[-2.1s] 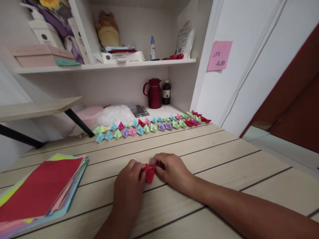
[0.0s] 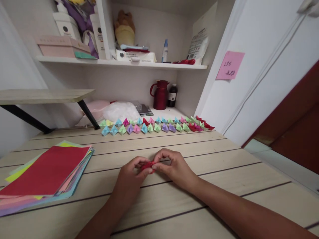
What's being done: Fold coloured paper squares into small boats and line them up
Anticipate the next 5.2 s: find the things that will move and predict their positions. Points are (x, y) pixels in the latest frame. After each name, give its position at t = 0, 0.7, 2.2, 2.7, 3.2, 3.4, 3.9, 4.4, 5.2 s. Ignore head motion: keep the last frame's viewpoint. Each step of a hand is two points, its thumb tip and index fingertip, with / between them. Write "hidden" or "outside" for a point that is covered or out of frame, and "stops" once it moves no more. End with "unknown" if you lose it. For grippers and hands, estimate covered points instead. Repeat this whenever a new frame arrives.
small red folded paper: (148, 165) (156, 169) (152, 160) (151, 157) (155, 164) (157, 163) (154, 169) (159, 171) (161, 170)
left hand: (150, 168)/(151, 164) (146, 165)/(154, 165) (144, 164)/(151, 165) (148, 163)/(149, 168) (151, 168)/(152, 173) (152, 168)/(152, 175) (156, 172)/(153, 179) (150, 168)/(152, 164) (157, 177)/(159, 175)
right hand: (153, 165)/(155, 165) (159, 165)/(158, 151) (158, 165)/(158, 166) (157, 165)/(161, 139) (154, 168)/(154, 168) (154, 169)/(154, 166) (155, 165)/(157, 167) (156, 162)/(158, 163) (167, 176)/(161, 168)

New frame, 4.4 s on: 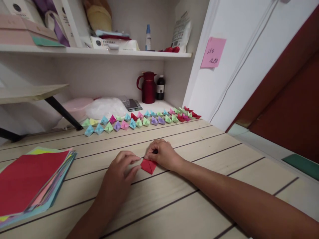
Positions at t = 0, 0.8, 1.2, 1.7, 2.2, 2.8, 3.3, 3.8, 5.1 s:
left hand: (138, 165)/(140, 161) (147, 172)/(149, 170) (144, 165)/(146, 168) (141, 164)/(143, 165) (140, 165)/(141, 168) (139, 166)/(140, 167) (139, 164)/(143, 158) (147, 183)/(150, 163) (146, 190)/(147, 164)
right hand: (145, 157)/(148, 158) (157, 170)/(150, 163) (153, 162)/(152, 164) (150, 158)/(151, 161) (152, 163)/(154, 164) (150, 161)/(157, 163) (149, 162)/(154, 157) (150, 160)/(153, 155) (164, 165)/(163, 171)

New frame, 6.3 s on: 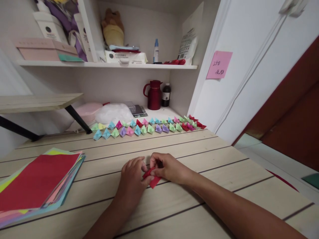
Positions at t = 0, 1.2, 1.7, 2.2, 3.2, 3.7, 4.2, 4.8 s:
small red folded paper: (153, 177) (154, 162) (148, 159) (146, 164) (146, 164) (145, 164) (143, 166) (146, 163)
left hand: (147, 178)/(146, 174) (147, 168)/(144, 156) (139, 164)/(145, 165) (141, 169)/(143, 173) (139, 165)/(139, 170) (139, 165)/(139, 167) (133, 164)/(139, 161) (144, 180)/(148, 167)
right hand: (154, 174)/(153, 170) (151, 165)/(157, 166) (152, 164)/(149, 151) (151, 167)/(148, 167) (149, 162)/(151, 164) (149, 163)/(152, 160) (152, 165)/(143, 165) (157, 168)/(146, 164)

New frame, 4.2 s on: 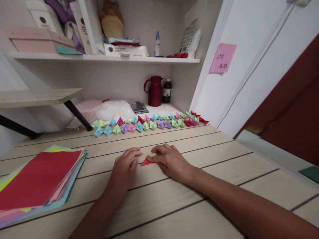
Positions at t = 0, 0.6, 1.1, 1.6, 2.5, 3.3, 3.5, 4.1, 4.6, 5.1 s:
small red folded paper: (148, 161) (151, 158) (153, 158) (147, 160) (151, 159) (144, 159) (146, 158) (151, 156) (147, 157) (146, 148)
left hand: (137, 159)/(143, 156) (150, 175)/(152, 162) (150, 173)/(154, 165) (139, 175)/(144, 167) (148, 164)/(150, 161) (138, 150)/(142, 154) (142, 157)/(145, 156) (144, 163)/(145, 163) (145, 162)/(145, 158) (142, 152)/(141, 154)
right hand: (157, 161)/(147, 160) (162, 163)/(150, 159) (171, 154)/(163, 156) (156, 167)/(151, 167) (157, 159)/(152, 156) (148, 156)/(146, 157) (148, 154)/(146, 156) (153, 163)/(149, 149) (151, 161)/(152, 159) (148, 153)/(148, 145)

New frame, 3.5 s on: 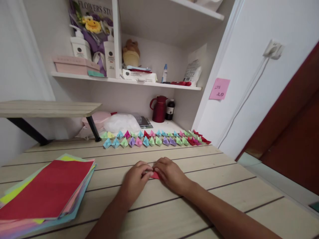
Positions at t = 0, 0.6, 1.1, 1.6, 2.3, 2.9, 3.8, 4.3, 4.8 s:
small red folded paper: (155, 175) (159, 173) (156, 174) (156, 165) (160, 173) (159, 163) (162, 166) (163, 167) (163, 171)
left hand: (151, 173)/(154, 173) (152, 180)/(153, 180) (153, 179)/(154, 175) (152, 168)/(151, 170) (157, 172)/(159, 174) (159, 167)/(159, 169) (161, 169)/(162, 176) (164, 172)/(163, 180) (162, 170)/(161, 171)
right hand: (156, 171)/(154, 173) (161, 180)/(158, 165) (159, 178)/(161, 176) (159, 169)/(158, 161) (161, 171)/(162, 174) (169, 157)/(160, 159) (168, 168)/(160, 158) (165, 169)/(159, 161) (162, 175)/(165, 171)

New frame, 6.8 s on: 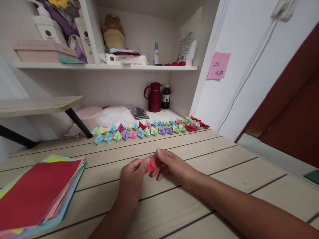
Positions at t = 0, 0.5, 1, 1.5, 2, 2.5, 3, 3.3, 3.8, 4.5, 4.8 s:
small red folded paper: (151, 165) (149, 165) (147, 163) (147, 162) (153, 155) (151, 159) (155, 165) (153, 165) (154, 162) stops
left hand: (150, 159)/(152, 162) (148, 158)/(151, 162) (147, 157)/(153, 161) (146, 158)/(150, 164) (141, 154)/(143, 147) (148, 158)/(147, 160) (152, 164)/(153, 168) (151, 161)/(151, 166) (154, 165)/(152, 165) (150, 166)/(151, 171) (151, 167)/(153, 171)
right hand: (155, 150)/(154, 163) (149, 165)/(152, 170) (148, 164)/(153, 173) (152, 155)/(147, 170) (156, 155)/(157, 163) (157, 152)/(158, 162) (153, 162)/(154, 165) (152, 161)/(153, 164) (154, 156)/(156, 163) (159, 165)/(152, 158) (159, 166)/(154, 162)

